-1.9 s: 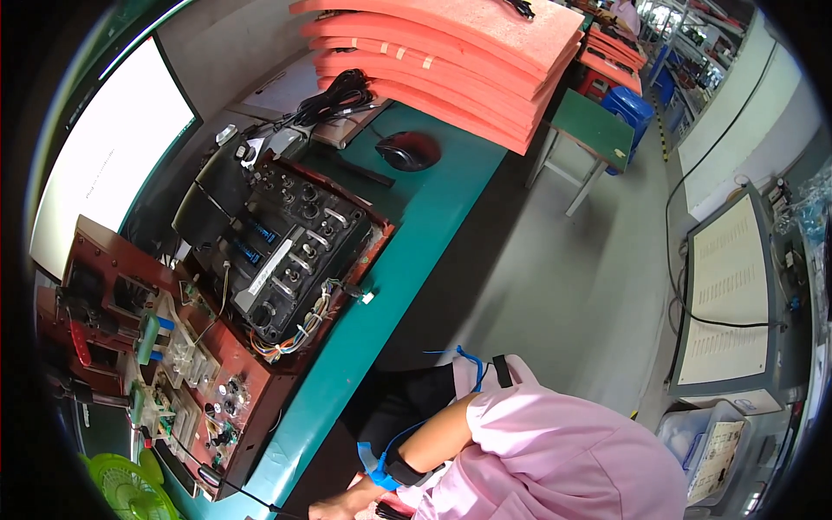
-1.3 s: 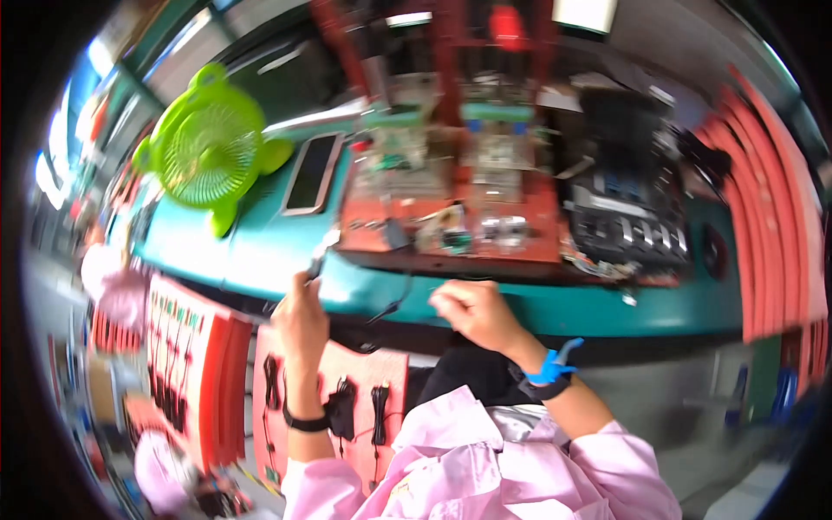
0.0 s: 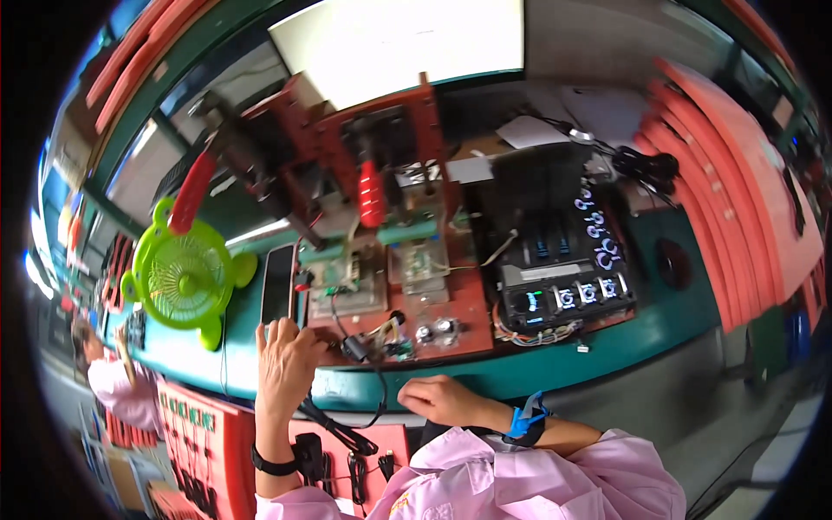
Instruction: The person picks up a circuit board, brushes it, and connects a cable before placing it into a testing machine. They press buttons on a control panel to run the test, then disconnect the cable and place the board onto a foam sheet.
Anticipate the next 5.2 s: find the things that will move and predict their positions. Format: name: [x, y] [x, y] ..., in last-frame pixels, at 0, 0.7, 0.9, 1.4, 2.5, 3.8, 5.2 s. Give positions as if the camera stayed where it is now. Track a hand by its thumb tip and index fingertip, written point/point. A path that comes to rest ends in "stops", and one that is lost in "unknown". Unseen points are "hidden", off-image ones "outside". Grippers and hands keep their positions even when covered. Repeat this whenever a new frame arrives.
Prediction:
black USB cable with circuit board: [341, 429] [335, 426] [339, 423] [379, 410] [358, 422] [302, 390] [302, 390]
left hand: [317, 346]/[308, 344] [316, 345]/[315, 343] [320, 339]/[317, 338] [346, 334]/[342, 325] [335, 343]/[330, 347] [342, 365]/[346, 329] [392, 357]/[385, 350]
right hand: [405, 402]/[406, 400] [403, 407]/[404, 403] [407, 404]/[407, 399] [421, 392]/[419, 393] [410, 402]/[409, 401] [364, 425]/[357, 406] [436, 389]/[433, 383]

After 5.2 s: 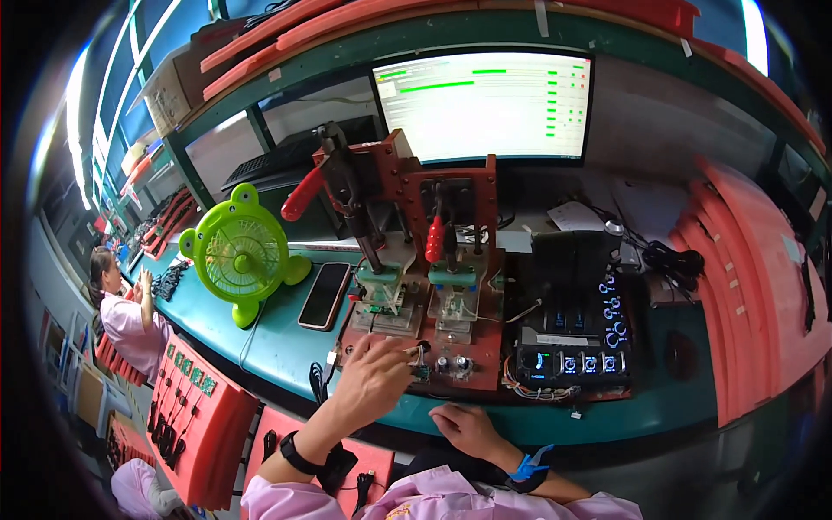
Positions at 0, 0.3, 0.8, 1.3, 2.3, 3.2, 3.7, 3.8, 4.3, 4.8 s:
left hand: [409, 378]/[405, 369] [409, 376]/[410, 363] [408, 389]/[389, 350] [435, 395]/[428, 347] [455, 405]/[461, 357] [454, 403]/[466, 356] [459, 368]/[462, 357] [458, 368]/[460, 358] [450, 370]/[455, 363] [463, 426]/[442, 429]
right hand: [437, 419]/[436, 413] [436, 419]/[435, 415] [436, 404]/[431, 373] [444, 407]/[436, 384] [442, 415]/[437, 409] [437, 424]/[431, 416] [436, 422]/[429, 414] [436, 423]/[430, 415] [434, 430]/[430, 421] [511, 444]/[504, 436]

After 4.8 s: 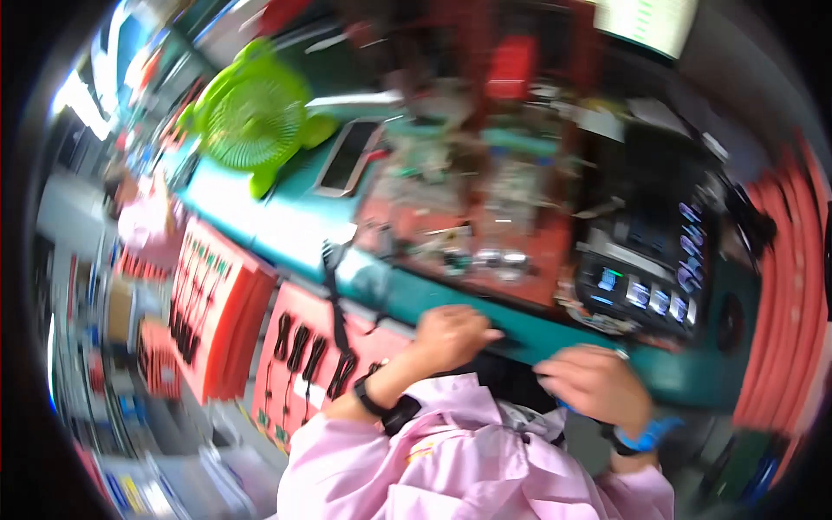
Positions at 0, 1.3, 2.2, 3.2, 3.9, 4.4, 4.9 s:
left hand: [502, 340]/[478, 339] [538, 338]/[516, 340] [551, 358]/[528, 351] [552, 357]/[527, 351] [549, 350]/[524, 346] stops
right hand: [553, 382]/[548, 370] [596, 272]/[606, 274] [646, 286]/[660, 292] [689, 329]/[694, 322] [689, 286]/[699, 290] [703, 271]/[707, 271] [703, 279]/[705, 264]

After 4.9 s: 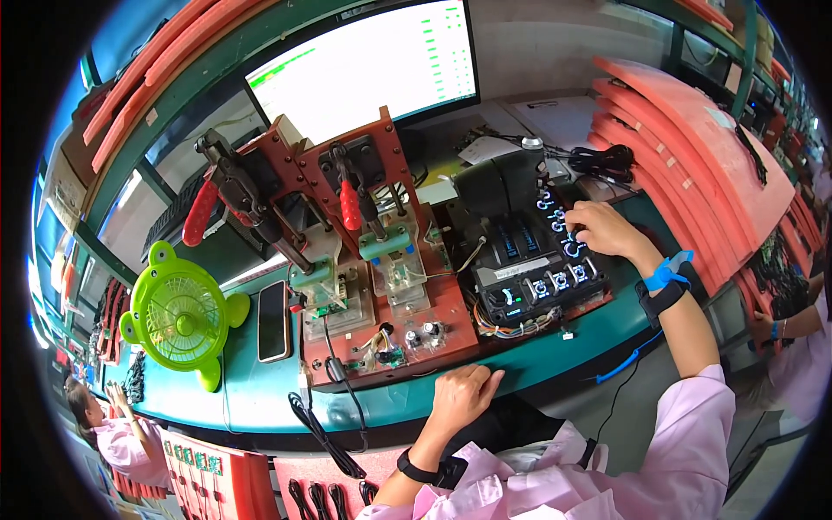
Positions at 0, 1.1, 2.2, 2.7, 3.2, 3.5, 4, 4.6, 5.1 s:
right hand: [578, 235]/[572, 224] [545, 191]/[545, 185] [428, 176]/[455, 170] [490, 232]/[458, 176] [499, 247]/[497, 187] [467, 200]/[474, 169] [429, 173]/[447, 173] [431, 176]/[446, 177] [431, 181]/[446, 175]

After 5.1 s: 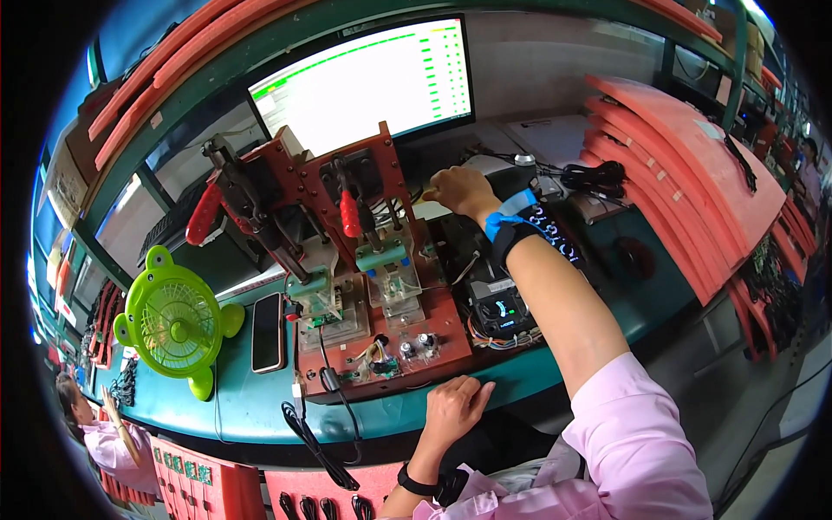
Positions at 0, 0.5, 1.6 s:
right hand: [428, 197]/[442, 192] [428, 194]/[441, 189] [622, 255]/[630, 234]

